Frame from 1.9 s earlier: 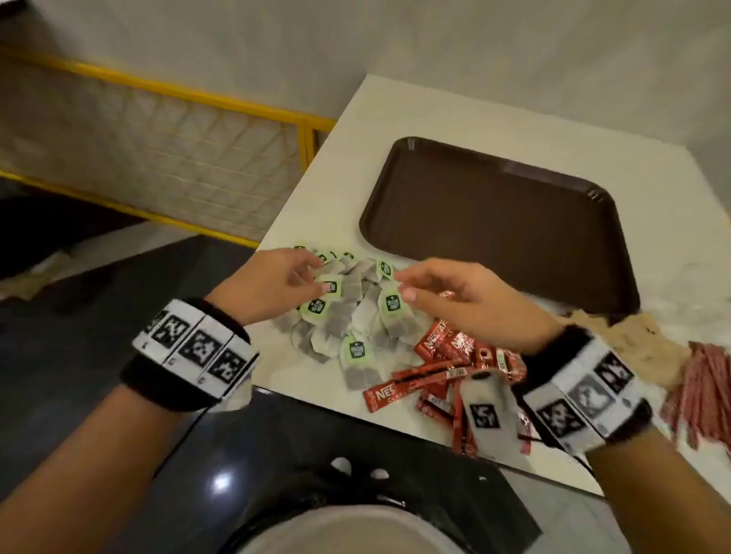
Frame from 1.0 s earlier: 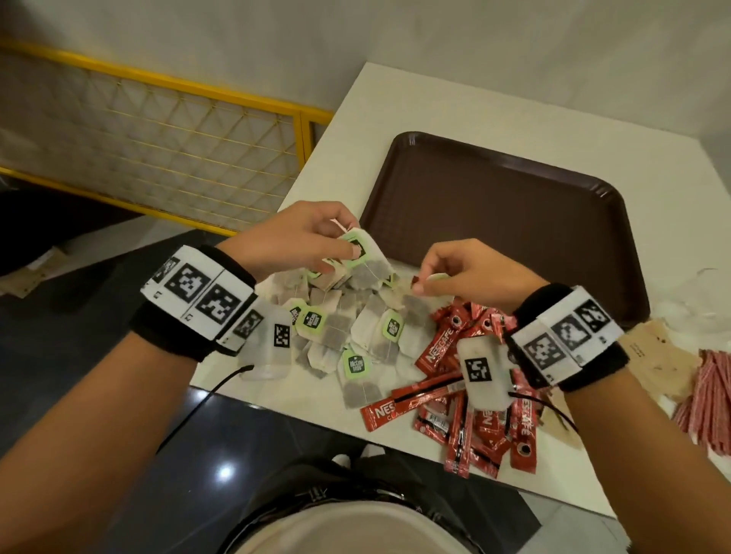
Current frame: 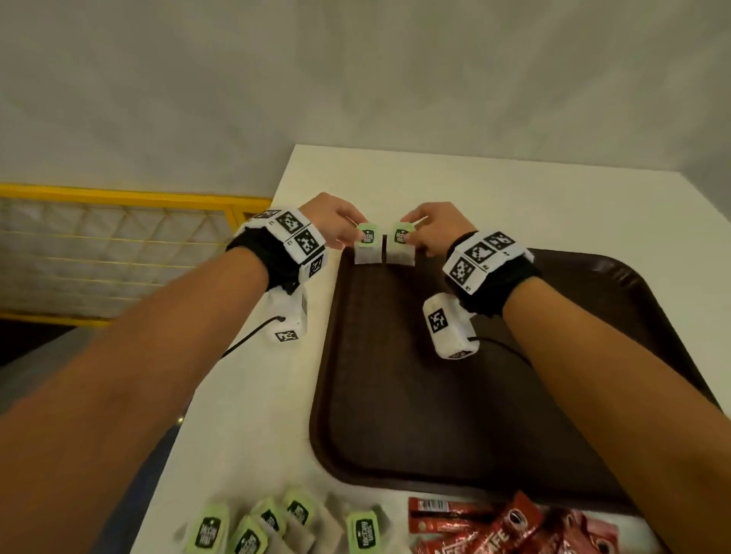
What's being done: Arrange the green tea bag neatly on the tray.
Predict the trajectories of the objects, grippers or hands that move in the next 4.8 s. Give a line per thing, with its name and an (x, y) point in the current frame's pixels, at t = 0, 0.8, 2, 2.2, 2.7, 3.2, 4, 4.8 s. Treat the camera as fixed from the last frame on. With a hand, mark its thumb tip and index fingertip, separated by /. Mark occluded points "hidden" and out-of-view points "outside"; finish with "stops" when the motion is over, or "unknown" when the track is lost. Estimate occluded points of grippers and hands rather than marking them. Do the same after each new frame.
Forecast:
green-tagged tea bag: (258, 539) (258, 539) (258, 539) (258, 539) (258, 539) (258, 539) (279, 535) (300, 553)
green-tagged tea bag: (364, 536) (364, 536) (364, 536) (364, 536) (364, 536) (364, 536) (375, 537) (380, 546)
left hand: (364, 237)/(366, 226) (372, 264)/(363, 241) (369, 252)/(366, 236) (364, 239)/(359, 222) (359, 268)/(349, 254) (370, 263)/(359, 248) outside/(302, 533) outside
right hand: (402, 236)/(402, 223) (398, 248)/(400, 235) (401, 258)/(405, 245) (405, 245)/(411, 236) (415, 287)/(415, 278) (412, 263)/(415, 260) outside/(318, 515) outside/(368, 545)

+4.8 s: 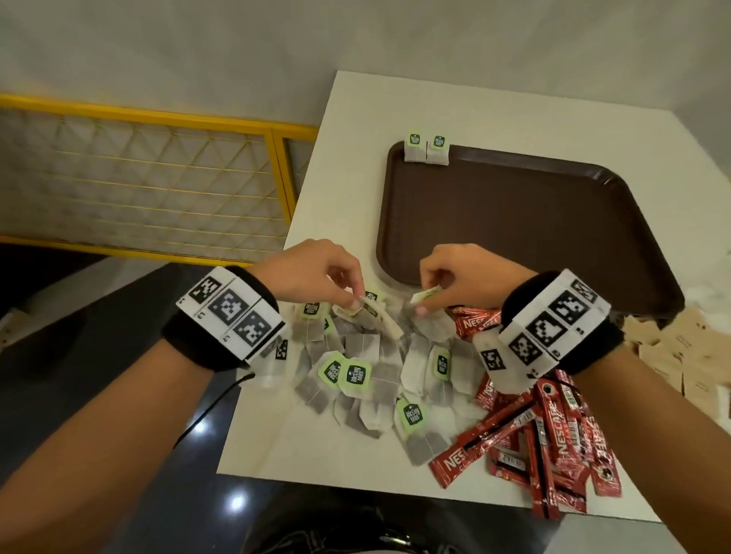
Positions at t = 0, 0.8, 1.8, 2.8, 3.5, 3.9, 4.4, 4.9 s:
green-tagged tea bag: (378, 316) (405, 170) (414, 159) (413, 156) (414, 152) (416, 145) stops
green-tagged tea bag: (431, 311) (449, 187) (437, 163) (438, 157) (437, 153) (440, 146) stops
green-tagged tea bag: hidden (300, 330) (300, 330) (300, 330) (300, 330) (300, 330) (310, 316) (324, 315)
green-tagged tea bag: hidden (352, 314) (352, 314) (352, 314) (352, 314) (352, 314) (354, 309) (369, 296)
left hand: (360, 307)/(361, 298) (400, 162)/(413, 148) (419, 145)/(407, 131) (410, 158)/(409, 138) (414, 147)/(409, 130) (396, 193)/(392, 193) (317, 332)/(306, 298) (326, 323)/(320, 304)
right hand: (412, 312)/(428, 297) (460, 181)/(458, 163) (439, 149)/(455, 141) (431, 169)/(447, 152) (437, 165)/(447, 146) (400, 203)/(402, 192) (351, 324)/(364, 294) (367, 314)/(370, 294)

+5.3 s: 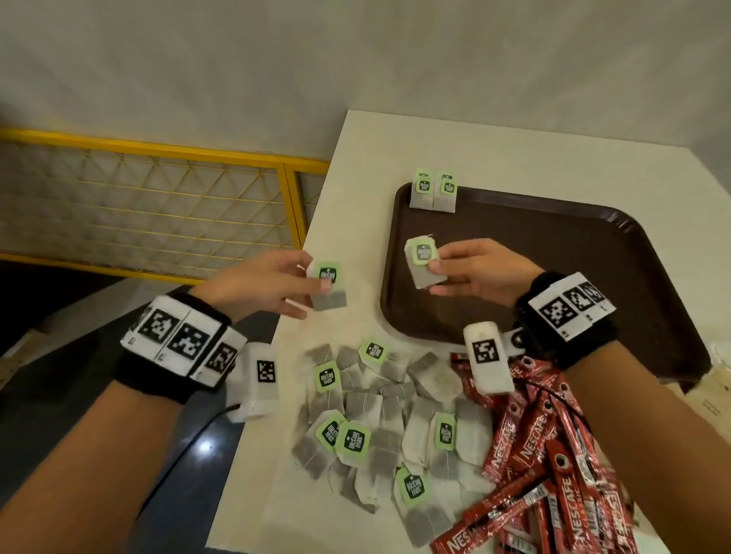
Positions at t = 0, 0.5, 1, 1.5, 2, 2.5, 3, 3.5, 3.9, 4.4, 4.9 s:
green-tagged tea bag: (327, 284) (418, 200) (418, 201) (419, 203) (418, 202) (420, 193) stops
green-tagged tea bag: (424, 262) (452, 200) (443, 202) (443, 202) (442, 203) (445, 196) stops
green-tagged tea bag: (327, 387) (327, 387) (327, 387) (327, 387) (327, 387) (327, 387) (328, 389) (335, 396) (362, 320) (415, 211) (426, 185)
green-tagged tea bag: hidden hidden hidden hidden hidden (378, 397) (378, 397) (367, 401) (402, 328) (457, 213) (449, 191)
left hand: (331, 288)/(328, 283) (414, 197)/(412, 195) (416, 194)/(413, 190) (417, 199)/(414, 191) (408, 198)/(407, 195) (418, 181)/(408, 178) (345, 369)/(326, 351) (333, 397)/(330, 375) (360, 312)/(357, 308) (408, 210)/(409, 197) (416, 183)/(418, 174)
right hand: (429, 266)/(424, 267) (456, 210)/(460, 202) (448, 209)/(455, 203) (447, 208)/(456, 200) (443, 207)/(449, 203) (446, 203)/(450, 195) (359, 403)/(369, 381) (364, 402)/(379, 387) (405, 331)/(396, 321) (468, 223)/(457, 218) (460, 184)/(463, 184)

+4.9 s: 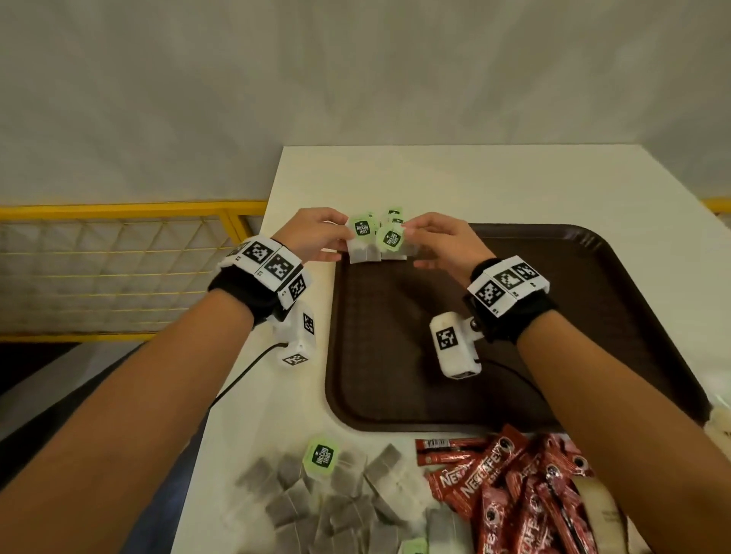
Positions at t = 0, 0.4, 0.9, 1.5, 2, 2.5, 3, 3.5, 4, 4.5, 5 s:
green-tagged tea bag: (363, 238) (381, 246) (366, 249) (366, 247) (367, 249) (369, 250) (369, 249) (371, 240) stops
green-tagged tea bag: (391, 241) (403, 268) (405, 262) (394, 249) (394, 251) (392, 250) (394, 250) (396, 240) stops
green-tagged tea bag: outside outside outside outside outside outside outside outside outside outside (338, 320)
green-tagged tea bag: (331, 463) (331, 463) (331, 463) (331, 463) (331, 463) (331, 463) (331, 463) (331, 463) (322, 464) (334, 463) (411, 306)
left hand: (353, 235)/(353, 226) (374, 242)/(371, 234) (359, 240)/(357, 235) (361, 240)/(357, 234) (363, 247)/(354, 233) (368, 273)/(352, 232) (370, 261)/(351, 235) (305, 459)/(296, 432) outside outside (344, 309)/(361, 287)
right hand: (402, 231)/(404, 232) (394, 253)/(395, 238) (406, 256)/(393, 242) (396, 243)/(392, 232) (394, 241)/(405, 226) (390, 262)/(405, 256) (397, 253)/(411, 248) (321, 444)/(304, 424) (316, 451)/(305, 435) (328, 454)/(332, 452) (418, 293)/(402, 288)

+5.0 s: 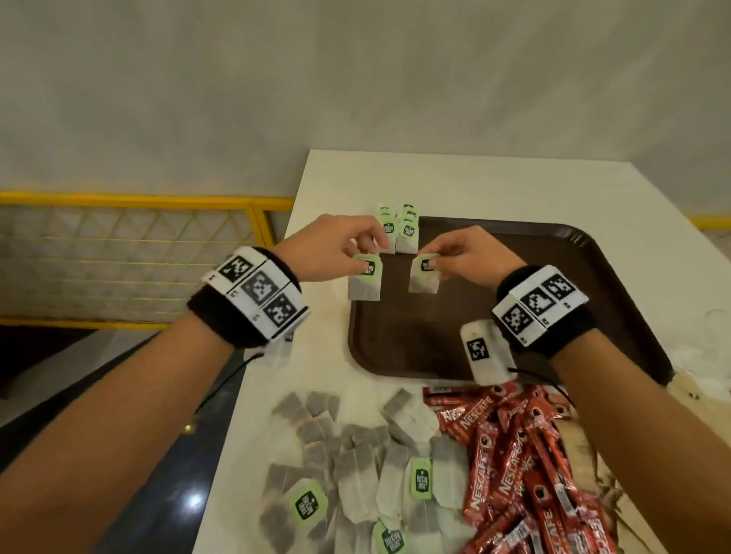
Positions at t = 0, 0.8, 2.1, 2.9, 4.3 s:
green-tagged tea bag: (365, 278) (383, 245) (384, 246) (383, 244) (384, 235)
green-tagged tea bag: (424, 274) (408, 245) (405, 247) (408, 244) (406, 236)
left hand: (371, 268)/(386, 249) (388, 232)/(386, 221) (385, 262)/(378, 240) (397, 240)/(382, 219) (382, 407)/(400, 409)
right hand: (430, 264)/(417, 260) (406, 236)/(409, 229) (402, 260)/(416, 244) (408, 229)/(419, 209) (421, 448)/(423, 441)

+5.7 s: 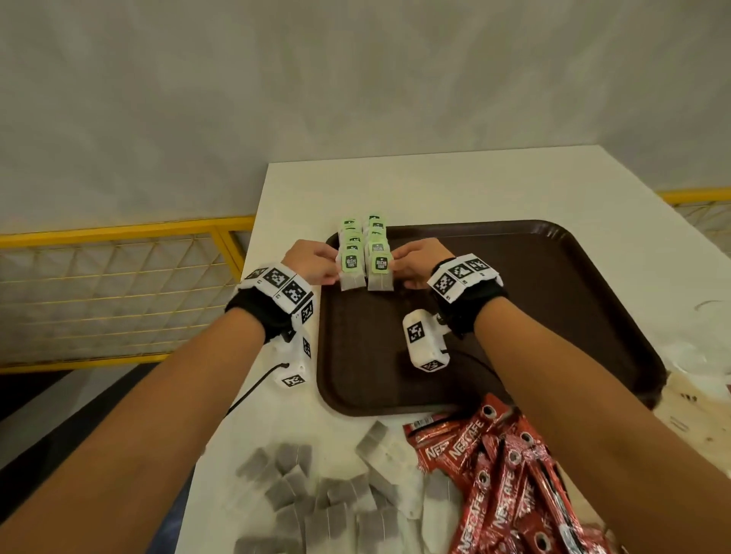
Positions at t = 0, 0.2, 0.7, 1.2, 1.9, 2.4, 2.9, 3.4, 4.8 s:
green-tagged tea bag: outside outside outside outside outside outside outside outside (337, 292)
green-tagged tea bag: hidden hidden hidden hidden hidden hidden (331, 547) (326, 552) (382, 280)
left hand: (334, 271)/(343, 262) (333, 266)/(341, 255) (342, 259)/(341, 251) (359, 287)/(352, 259) (360, 282)/(348, 257) (361, 281)/(347, 255) (343, 287)/(328, 259) outside/(272, 549) (330, 284)/(329, 277)
right hand: (391, 268)/(389, 261) (386, 263)/(386, 257) (383, 260)/(386, 254) (373, 271)/(390, 255) (375, 263)/(389, 253) (376, 260)/(384, 260) (364, 267)/(367, 257) outside/(296, 532) (387, 277)/(388, 275)

